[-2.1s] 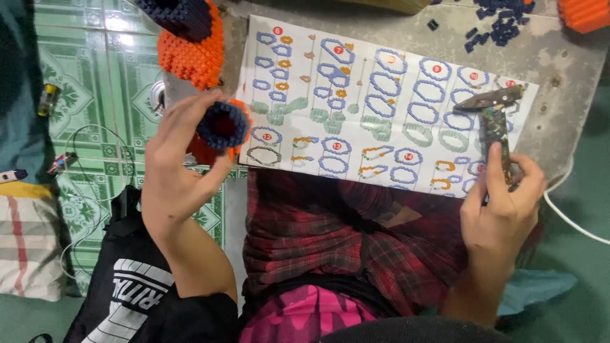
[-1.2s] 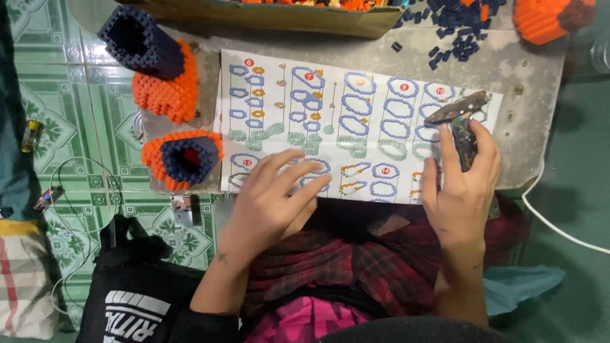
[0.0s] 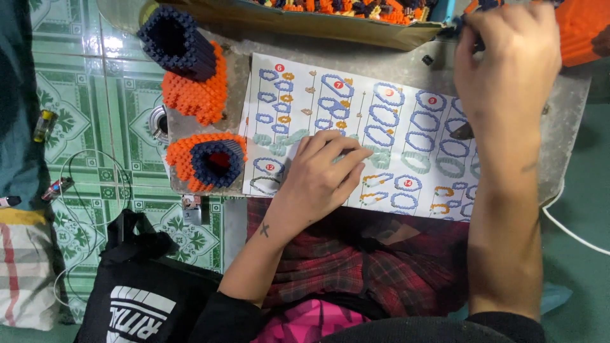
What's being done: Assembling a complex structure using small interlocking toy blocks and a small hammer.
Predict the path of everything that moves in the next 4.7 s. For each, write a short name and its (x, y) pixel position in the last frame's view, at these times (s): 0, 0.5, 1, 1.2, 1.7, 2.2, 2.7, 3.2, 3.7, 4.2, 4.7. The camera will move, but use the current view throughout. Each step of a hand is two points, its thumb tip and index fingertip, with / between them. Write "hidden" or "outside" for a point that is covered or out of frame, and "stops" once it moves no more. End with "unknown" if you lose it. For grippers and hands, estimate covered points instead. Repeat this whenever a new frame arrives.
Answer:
small navy block assembly: hidden (371, 165) (362, 157) (363, 159) (363, 160) (361, 161) (361, 160) stops
right hand: (473, 26)/(469, 18) (381, 176)/(377, 161) (484, 48)/(490, 30) (476, 22)/(479, 6) (471, 20)/(470, 15) (388, 156)/(382, 151) (374, 159)/(367, 157) stops

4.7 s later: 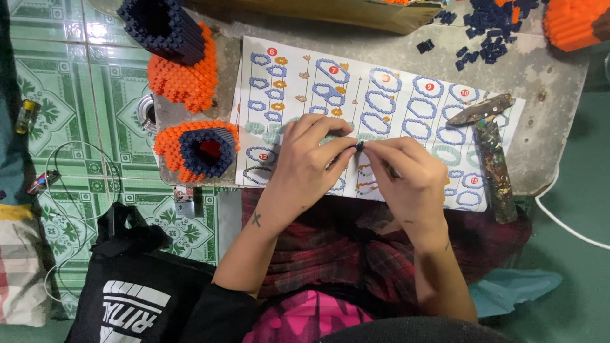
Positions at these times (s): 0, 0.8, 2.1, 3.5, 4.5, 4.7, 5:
small navy block assembly: (359, 146) (359, 146) (359, 146) (349, 140) (346, 148) stops
left hand: (354, 147)/(355, 142) (356, 147)/(357, 142) (351, 148)/(357, 143) (342, 145)/(347, 132) (344, 154)/(343, 144) stops
right hand: (371, 149)/(367, 144) (370, 150)/(364, 146) (369, 149)/(367, 143) (355, 147)/(358, 139) (352, 153)/(353, 148) stops

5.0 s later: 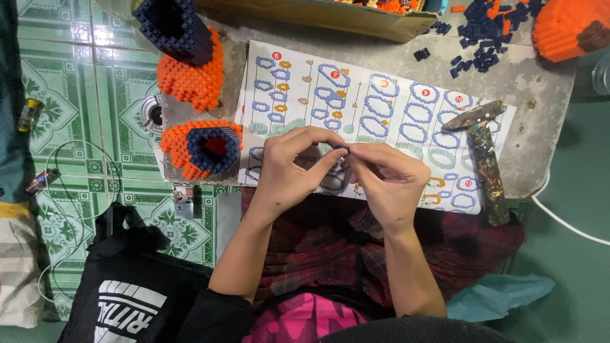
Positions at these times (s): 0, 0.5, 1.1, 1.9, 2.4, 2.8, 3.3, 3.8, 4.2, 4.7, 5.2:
tiny navy block: hidden hidden hidden hidden hidden hidden outside (369, 140) (359, 145) (358, 144) hidden
right hand: (350, 153)/(350, 150) (353, 152)/(351, 149) (356, 150)/(351, 148) (489, 45)/(493, 23) (491, 20)/outside (487, 10)/outside (497, 4)/outside (370, 147)/(374, 134) (359, 153)/(365, 138) (357, 151)/(363, 135) (351, 149)/(357, 135)

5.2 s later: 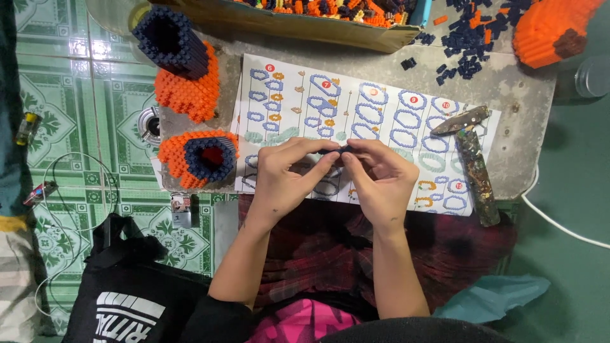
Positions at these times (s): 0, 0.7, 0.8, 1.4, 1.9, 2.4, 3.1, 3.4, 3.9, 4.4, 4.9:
right hand: (344, 155)/(349, 141) (346, 155)/(352, 139) (345, 154)/(349, 140) (343, 153)/(347, 141) (345, 151)/(347, 139) (346, 151)/(348, 141) (344, 150)/(345, 140) (344, 151)/(347, 143) (414, 104)/(414, 93) (463, 25)/(463, 16) (369, 144)/(365, 141)

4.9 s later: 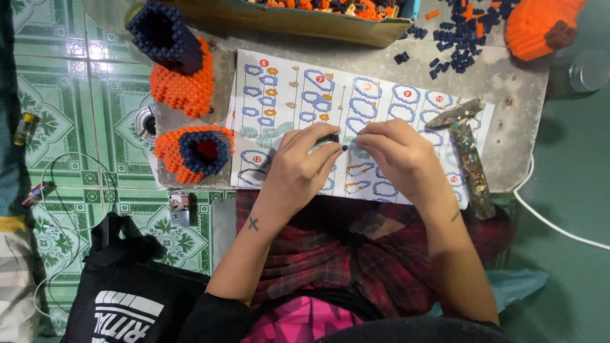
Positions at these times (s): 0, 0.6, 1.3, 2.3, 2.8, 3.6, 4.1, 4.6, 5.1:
right hand: (366, 139)/(361, 136) (358, 148)/(354, 145) (357, 151)/(352, 147) (354, 153)/(349, 148) (356, 149)/(354, 149) (356, 150)/(353, 147) (355, 152)/(353, 149) (352, 153)/(351, 150) outside

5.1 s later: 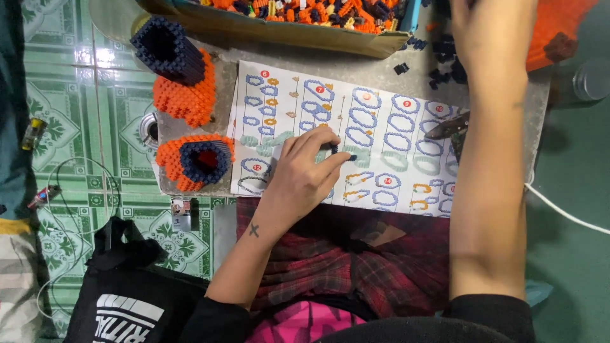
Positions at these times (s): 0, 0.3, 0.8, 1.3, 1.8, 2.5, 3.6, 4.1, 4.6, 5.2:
right hand: outside outside (430, 63)/(430, 51) (371, 146)/(364, 139) (357, 159)/(355, 156) (350, 159)/(350, 154) (349, 162)/(345, 153) (418, 78)/(416, 57) (421, 77)/(420, 56) (376, 153)/(366, 143)

